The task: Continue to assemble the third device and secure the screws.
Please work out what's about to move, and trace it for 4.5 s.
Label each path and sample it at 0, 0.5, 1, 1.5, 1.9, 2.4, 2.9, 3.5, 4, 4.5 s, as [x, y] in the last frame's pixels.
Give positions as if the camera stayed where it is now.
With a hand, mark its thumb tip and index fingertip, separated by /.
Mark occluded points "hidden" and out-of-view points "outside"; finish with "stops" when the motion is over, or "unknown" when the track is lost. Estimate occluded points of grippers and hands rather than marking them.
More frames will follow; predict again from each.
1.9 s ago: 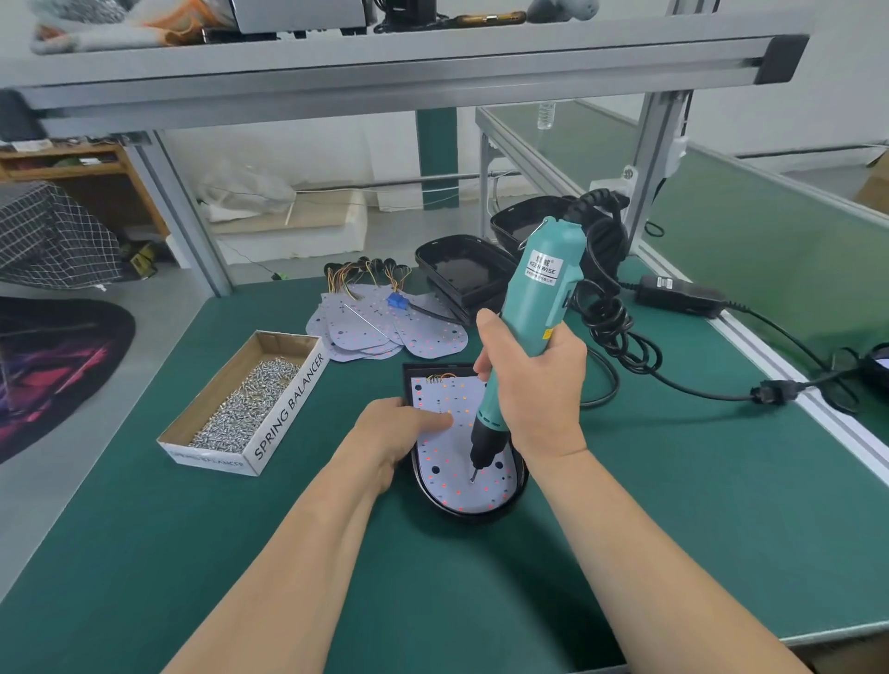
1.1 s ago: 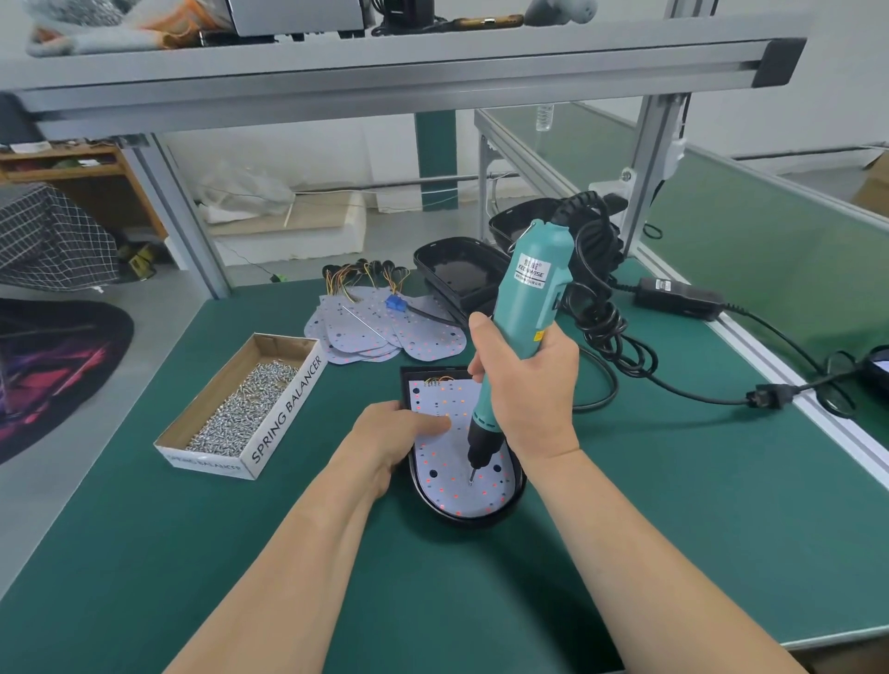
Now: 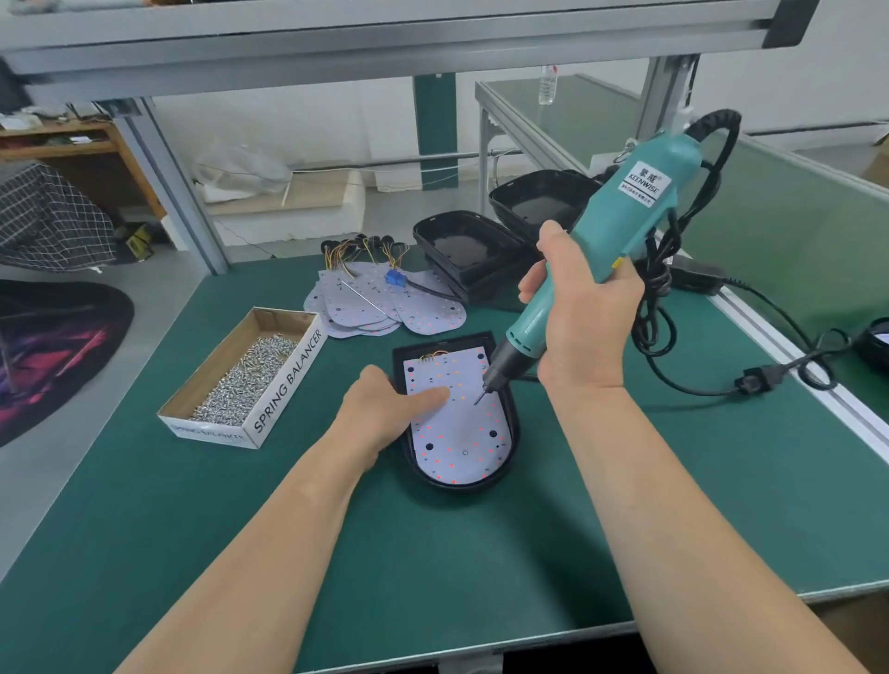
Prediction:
teal electric screwdriver: [594, 250] [608, 203] [588, 192] [583, 187] [590, 190] [577, 239] [577, 223] [553, 201] [457, 193] [425, 198]
small silver screw: hidden hidden [449, 360] [448, 362] [451, 359] [452, 359] [446, 351] [442, 353] [429, 359] [422, 363]
left hand: [442, 389]/[396, 393] [434, 370]/[439, 372] [436, 379]/[448, 366] [442, 376]/[446, 367] [450, 372]/[442, 358] [454, 371]/[448, 359] [443, 363]/[436, 338] [423, 394]/[374, 389] [451, 399]/[447, 387] [452, 403]/[448, 385]
right hand: [543, 228]/[553, 249] [560, 192]/[570, 213] [551, 192]/[563, 212] [550, 189]/[559, 208] [555, 194]/[562, 218] [571, 226]/[572, 244] [572, 214]/[577, 235] [541, 197]/[548, 216] [453, 215]/[466, 234] [426, 222]/[442, 247]

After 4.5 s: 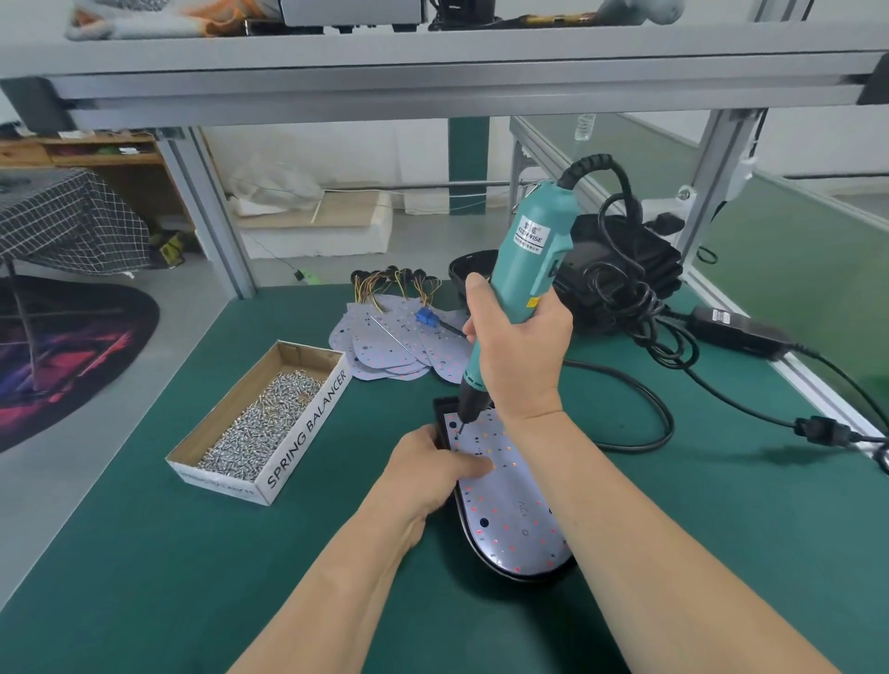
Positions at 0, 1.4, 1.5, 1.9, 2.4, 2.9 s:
teal electric screwdriver: [517, 295] [700, 452] [705, 451] [770, 485] stops
assembled black lamp with LED board: [506, 489] [478, 502] [462, 501] [446, 455] [467, 414] [520, 411]
left hand: [485, 469]/[481, 447] [450, 444]/[454, 436] [434, 440]/[442, 433] [409, 417]/[419, 414] [420, 391]/[449, 391] [476, 390]/[485, 378]
right hand: [475, 275]/[491, 304] [672, 407]/[722, 416] [676, 412]/[730, 417] [584, 382]/[586, 352] [513, 494]/[491, 460] [548, 432]/[510, 406]

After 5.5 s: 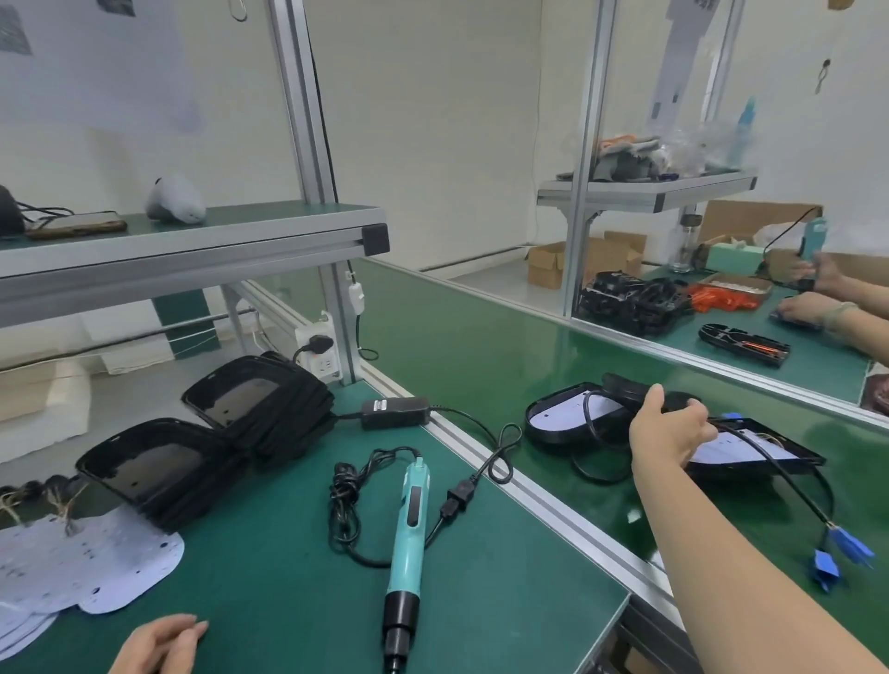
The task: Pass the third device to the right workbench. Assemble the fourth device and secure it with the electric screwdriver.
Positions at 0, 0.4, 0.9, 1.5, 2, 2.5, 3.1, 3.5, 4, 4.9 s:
black plastic housing: [156, 463] [156, 463] [156, 463] [149, 455] [127, 458] [96, 620] outside outside outside outside
white LED board with cable: [118, 560] [118, 560] [118, 560] [118, 560] [118, 560] [118, 560] [118, 560] [130, 557] [65, 559] outside

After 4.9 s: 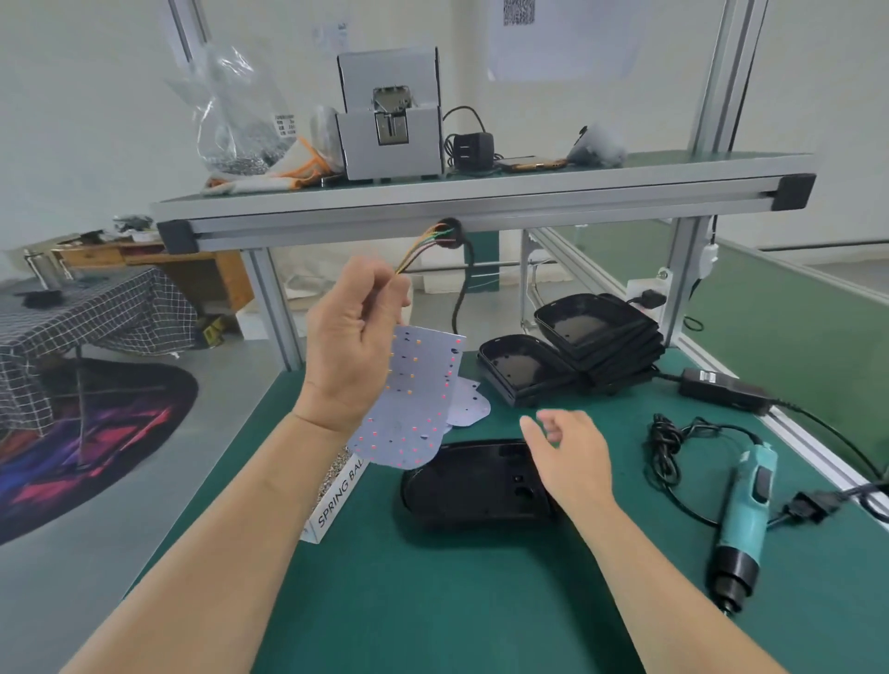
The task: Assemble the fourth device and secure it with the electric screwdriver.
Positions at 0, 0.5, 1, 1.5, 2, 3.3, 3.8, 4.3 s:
black plastic housing: [476, 482] [476, 482] [476, 482] [476, 482] [476, 482] [487, 458] [485, 436] [458, 396]
white LED board with cable: [410, 397] [380, 456] [373, 477] [311, 402] [399, 464] [407, 505] [408, 508] [380, 488]
left hand: [395, 276]/[395, 295] [421, 312]/[410, 318] [469, 378]/[464, 408] [355, 270]/[375, 304] [474, 386]/[461, 406] [458, 410]/[453, 416] [446, 391]/[443, 402] [432, 368]/[433, 369]
right hand: [524, 419]/[534, 419] [464, 288]/[450, 311] [498, 245]/[474, 266] [515, 424]/[496, 419] [516, 449]/[537, 451] [526, 408]/[539, 418] [574, 427]/[545, 356] [647, 440]/[631, 438]

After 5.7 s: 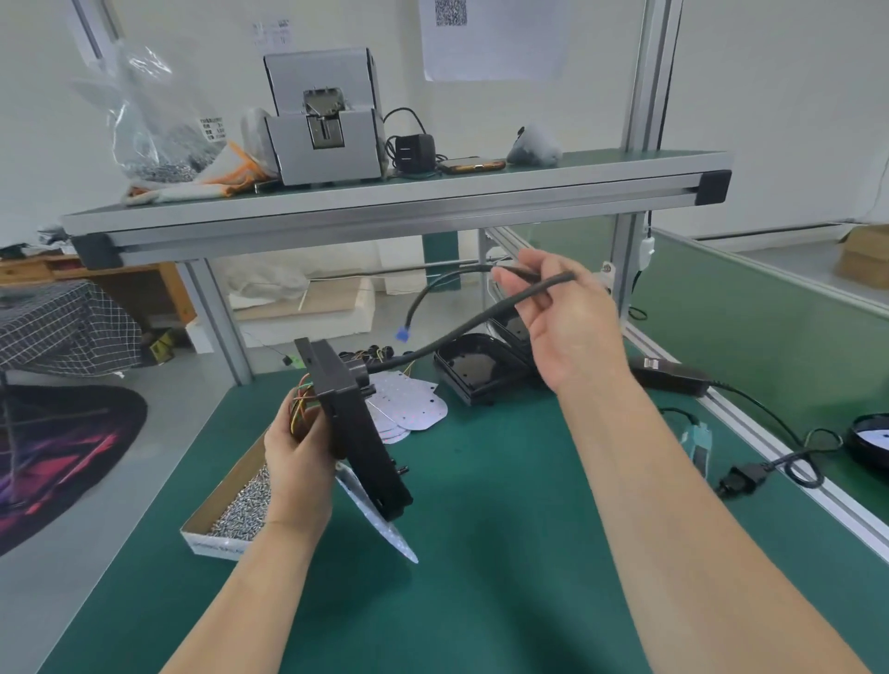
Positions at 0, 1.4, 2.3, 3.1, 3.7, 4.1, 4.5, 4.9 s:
black plastic housing: [354, 428] [433, 402] [455, 407] [472, 421] [450, 424] [451, 427] [461, 439] [475, 459]
white LED board with cable: [375, 514] [409, 489] [412, 483] [418, 475] [414, 466] [413, 474] [410, 489] [413, 495]
left hand: [334, 408]/[343, 395] [387, 380]/[394, 383] [426, 465]/[407, 431] [446, 445]/[451, 436] [442, 450]/[405, 457] [444, 452]/[404, 462] [446, 459]/[421, 469] [449, 462]/[443, 458]
right hand: [544, 263]/[522, 262] [440, 387]/[466, 343] [486, 374]/[481, 364] [509, 419]/[495, 400] [466, 418]/[473, 402] [471, 416]/[485, 406] [474, 411]/[492, 405] [475, 434]/[463, 428]

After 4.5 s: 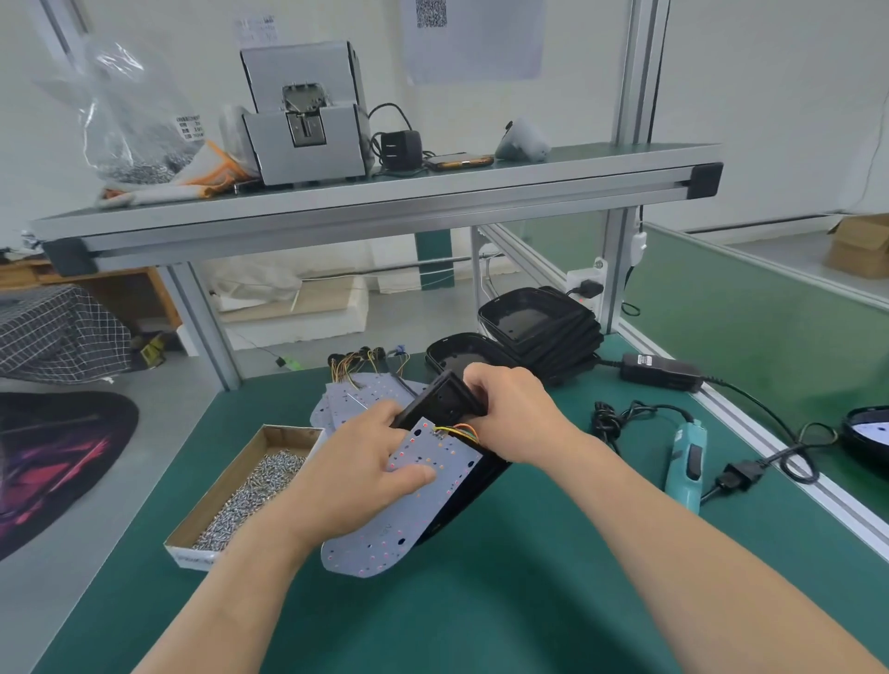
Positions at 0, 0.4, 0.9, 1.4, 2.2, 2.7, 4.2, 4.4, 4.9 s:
black plastic housing: [451, 445] [466, 465] [463, 451] [441, 427] [440, 467] [431, 467] [426, 483] [435, 485] [424, 461]
white LED board with cable: [399, 497] [402, 503] [418, 506] [422, 478] [438, 467] [430, 465] [423, 483] [431, 486] [428, 459]
left hand: [436, 465]/[410, 476] [438, 468]/[433, 464] [430, 459]/[433, 457] [434, 418]/[409, 448] [388, 391]/[407, 435] [396, 411]/[406, 408] [412, 435]/[398, 419] [417, 435]/[402, 431] [408, 436]/[400, 403]
right hand: [465, 414]/[482, 408] [466, 438]/[454, 431] [479, 367]/[454, 395] [516, 350]/[512, 365] [449, 400]/[457, 402] [486, 431]/[453, 380] [452, 414]/[450, 403] [459, 416]/[452, 404] [448, 405]/[439, 400]

